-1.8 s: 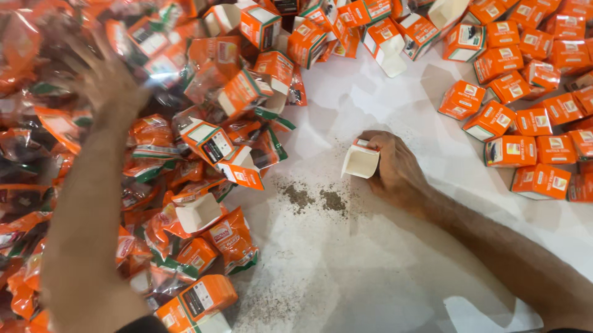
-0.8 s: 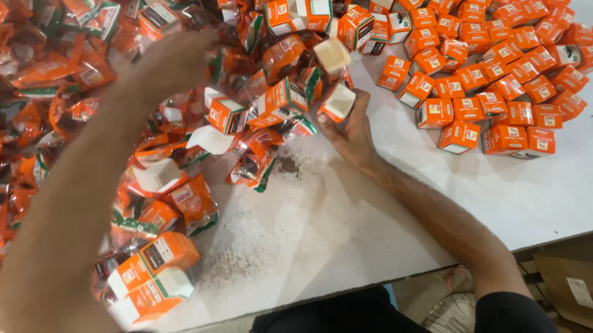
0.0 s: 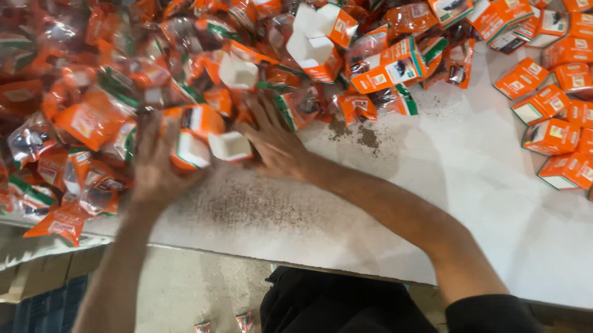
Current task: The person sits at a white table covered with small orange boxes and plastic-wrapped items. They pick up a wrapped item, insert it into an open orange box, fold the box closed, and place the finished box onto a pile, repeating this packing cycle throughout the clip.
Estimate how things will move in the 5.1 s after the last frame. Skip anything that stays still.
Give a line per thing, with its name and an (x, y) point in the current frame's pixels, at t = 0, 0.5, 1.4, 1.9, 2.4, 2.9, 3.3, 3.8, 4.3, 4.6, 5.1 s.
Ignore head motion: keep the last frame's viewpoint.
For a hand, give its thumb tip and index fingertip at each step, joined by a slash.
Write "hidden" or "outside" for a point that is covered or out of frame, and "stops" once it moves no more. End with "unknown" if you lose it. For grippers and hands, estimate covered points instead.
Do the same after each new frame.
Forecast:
small orange box: (231, 146) (318, 176) (364, 170) (339, 166) (386, 175) (387, 180) (387, 173) (386, 170) (385, 178) (384, 179) (388, 185)
orange plastic packet: hidden hidden (333, 166) (282, 115) (340, 173) (390, 184) (388, 181) (382, 174) (380, 174) hidden hidden
stack of flat orange cartons: (190, 134) (172, 125) stops
left hand: (210, 172)/(174, 118) (229, 146)/(239, 115) (338, 182)/(345, 170) (290, 128)/(271, 115) (347, 187)/(340, 174) (382, 194)/(398, 174) (382, 185)/(395, 171) (380, 175)/(374, 142) (379, 184)/(385, 172) (378, 172)/(377, 166) (380, 196)/(391, 182)
right hand: (241, 164)/(236, 125) (318, 195)/(324, 159) (363, 188)/(390, 142) (328, 178)/(344, 146) (384, 195)/(393, 160) (380, 195)/(396, 165) (373, 200)/(395, 166) (377, 197)/(400, 162) (384, 200)/(395, 173) (382, 201)/(395, 174) (380, 200)/(408, 186)

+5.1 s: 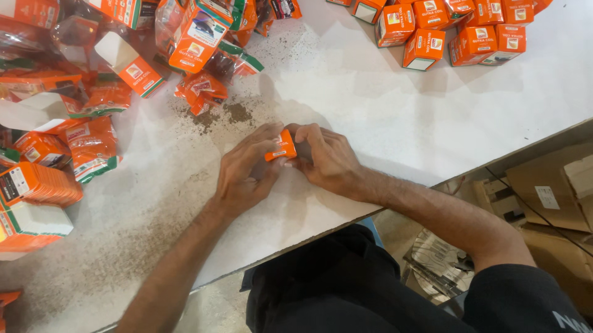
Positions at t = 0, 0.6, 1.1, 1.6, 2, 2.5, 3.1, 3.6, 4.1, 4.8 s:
small orange box: (281, 146) (343, 50) (366, 17) stops
small orange box: (199, 38) (206, 24) (282, 132) (274, 145) (268, 135) (270, 133) (273, 134) (268, 138) (274, 142) (350, 41)
small orange box: (131, 65) (131, 65) (131, 65) (131, 65) (131, 65) (131, 65) (131, 65) (131, 65) (131, 65) (118, 49)
orange plastic packet: (202, 92) (206, 86) (210, 81) (232, 152) (268, 149) (271, 137) (276, 138) hidden hidden hidden
left hand: (281, 160)/(279, 143) (216, 65)/(184, 14) (217, 100)/(207, 72) (252, 154)/(215, 147) (281, 165)/(268, 140) (280, 143)/(275, 132) (272, 134)/(269, 125) (269, 139)/(264, 133) (276, 155)/(268, 143) (167, 83)/(141, 58)
right hand: (289, 162)/(302, 137) (307, 117)/(314, 78) (283, 153)/(283, 111) (281, 166)/(277, 128) (284, 160)/(278, 127) (280, 159)/(276, 119) (283, 159)/(285, 119) (281, 160)/(275, 140) (284, 156)/(285, 130) (276, 155)/(284, 103)

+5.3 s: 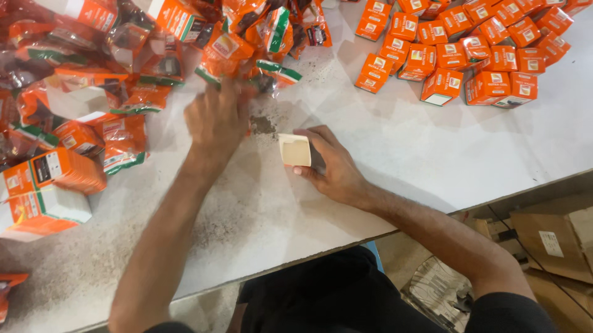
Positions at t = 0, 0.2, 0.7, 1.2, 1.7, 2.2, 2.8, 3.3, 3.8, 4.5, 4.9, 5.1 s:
small orange box: (296, 151) (288, 155) (289, 150) (284, 150) (288, 154) (293, 156) (350, 85) stops
small orange box: (176, 19) (176, 19) (176, 19) (176, 19) (176, 19) (176, 19) (186, 15) (304, 144) (300, 154) (285, 142) (280, 140) (284, 144)
orange plastic packet: (236, 97) (240, 130) (295, 158) (283, 153) hidden hidden hidden hidden hidden hidden hidden hidden
orange plastic packet: (274, 77) (274, 77) (274, 77) (274, 77) (274, 77) (274, 77) (274, 77) (279, 65) (289, 160) (283, 147) (276, 144) (281, 150)
left hand: (244, 96)/(233, 86) (231, 142)/(229, 120) (290, 160)/(281, 150) (284, 144)/(283, 132) (284, 154)/(285, 140) (292, 168)/(290, 158) (198, 30)/outside (282, 80)/(271, 55) (283, 167)/(277, 165) (280, 152)/(260, 118) (283, 145)/(276, 139) (270, 149)/(280, 139)
right hand: (294, 172)/(297, 134) (292, 177)/(298, 141) (294, 175)/(297, 143) (295, 177)/(296, 144) (298, 174)/(294, 149) (300, 174)/(300, 152) (307, 149)/(319, 113) (298, 163)/(305, 124) (302, 170)/(298, 138) (303, 158)/(300, 138) (295, 172)/(291, 133) (296, 170)/(284, 138)

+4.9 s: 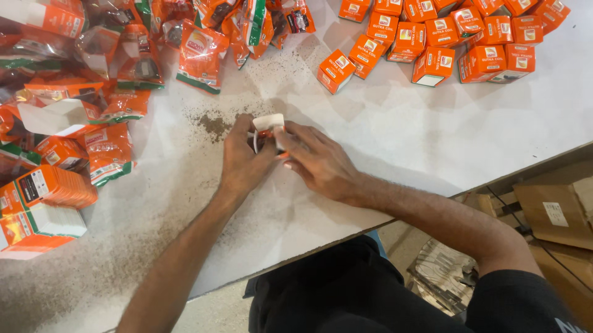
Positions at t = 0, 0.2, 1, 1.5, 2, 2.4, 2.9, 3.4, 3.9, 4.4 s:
small orange box: (269, 136) (272, 139) (283, 144) (325, 71) (355, 32) stops
small orange box: hidden hidden hidden hidden hidden (301, 101) (278, 138) (270, 134) stops
orange plastic packet: (252, 26) (252, 26) (252, 26) (252, 26) (263, 29) (271, 30) (246, 137) (271, 137) (270, 138) hidden
left hand: (273, 139)/(266, 133) (260, 145)/(270, 134) (285, 164)/(277, 153) (223, 94)/(220, 72) unknown
right hand: (288, 167)/(279, 128) (289, 164)/(272, 133) (291, 161)/(293, 130) (323, 91)/(329, 49) (323, 82)/(344, 41) (306, 124)/(313, 80) (286, 158)/(284, 121) (284, 161)/(280, 124) (281, 157)/(283, 116) (287, 156)/(271, 130)

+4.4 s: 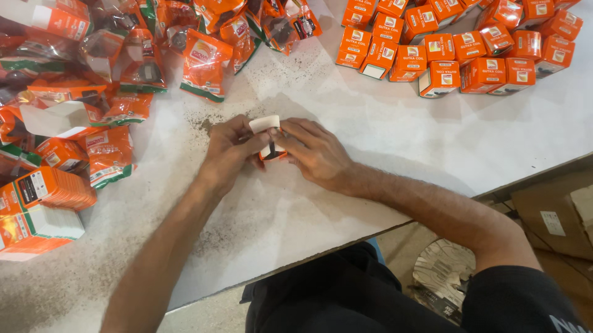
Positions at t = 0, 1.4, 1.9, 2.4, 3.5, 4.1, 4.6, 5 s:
small orange box: (269, 141) (366, 6) stops
small orange box: hidden hidden (309, 72) (300, 109) (264, 140) (263, 140) (271, 147) (271, 143)
orange plastic packet: (291, 23) (291, 23) (291, 23) (306, 36) (269, 141) (264, 147) hidden hidden
right hand: (288, 162)/(273, 135) (351, 66)/(348, 33) (314, 92)/(298, 80) (302, 134)/(308, 94) (280, 164)/(274, 123) (282, 161)/(266, 137) (285, 156)/(285, 133) (280, 158)/(281, 130)

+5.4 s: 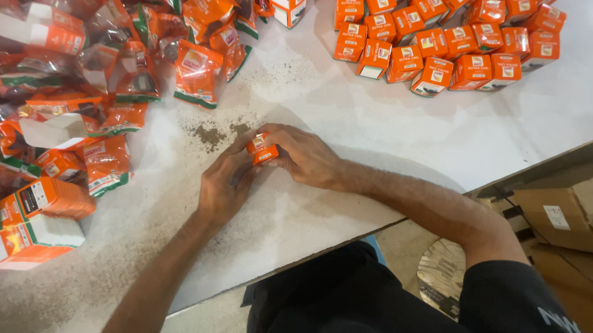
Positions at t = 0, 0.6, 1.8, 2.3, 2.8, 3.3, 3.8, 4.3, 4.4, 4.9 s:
small orange box: (263, 148) (269, 129) (351, 42) stops
small orange box: (288, 10) (288, 10) (268, 131) (256, 132) (254, 130) (257, 135) (263, 136) (271, 136) (271, 133) (309, 11)
small orange box: (46, 31) (46, 31) (46, 31) (46, 31) (46, 31) (46, 31) (46, 31) (46, 31) (46, 31) (79, 9)
orange plastic packet: (197, 74) (197, 74) (207, 134) (259, 135) (256, 133) hidden hidden hidden hidden hidden
left hand: (257, 168)/(252, 156) (256, 134)/(247, 116) (225, 136)/(206, 128) (269, 142)/(261, 131) (254, 126)/(254, 124) (255, 131)/(255, 126) (263, 150)/(259, 133) (269, 156)/(264, 152) (270, 152)/(267, 143) (121, 45)/(114, 26)
right hand: (269, 164)/(262, 140) (286, 139)/(273, 122) (276, 154)/(270, 120) (275, 156)/(265, 124) (274, 154)/(264, 117) (275, 153)/(263, 129) (277, 152)/(272, 120) (276, 151)/(268, 123) (280, 142)/(267, 114) (281, 124)/(284, 75)

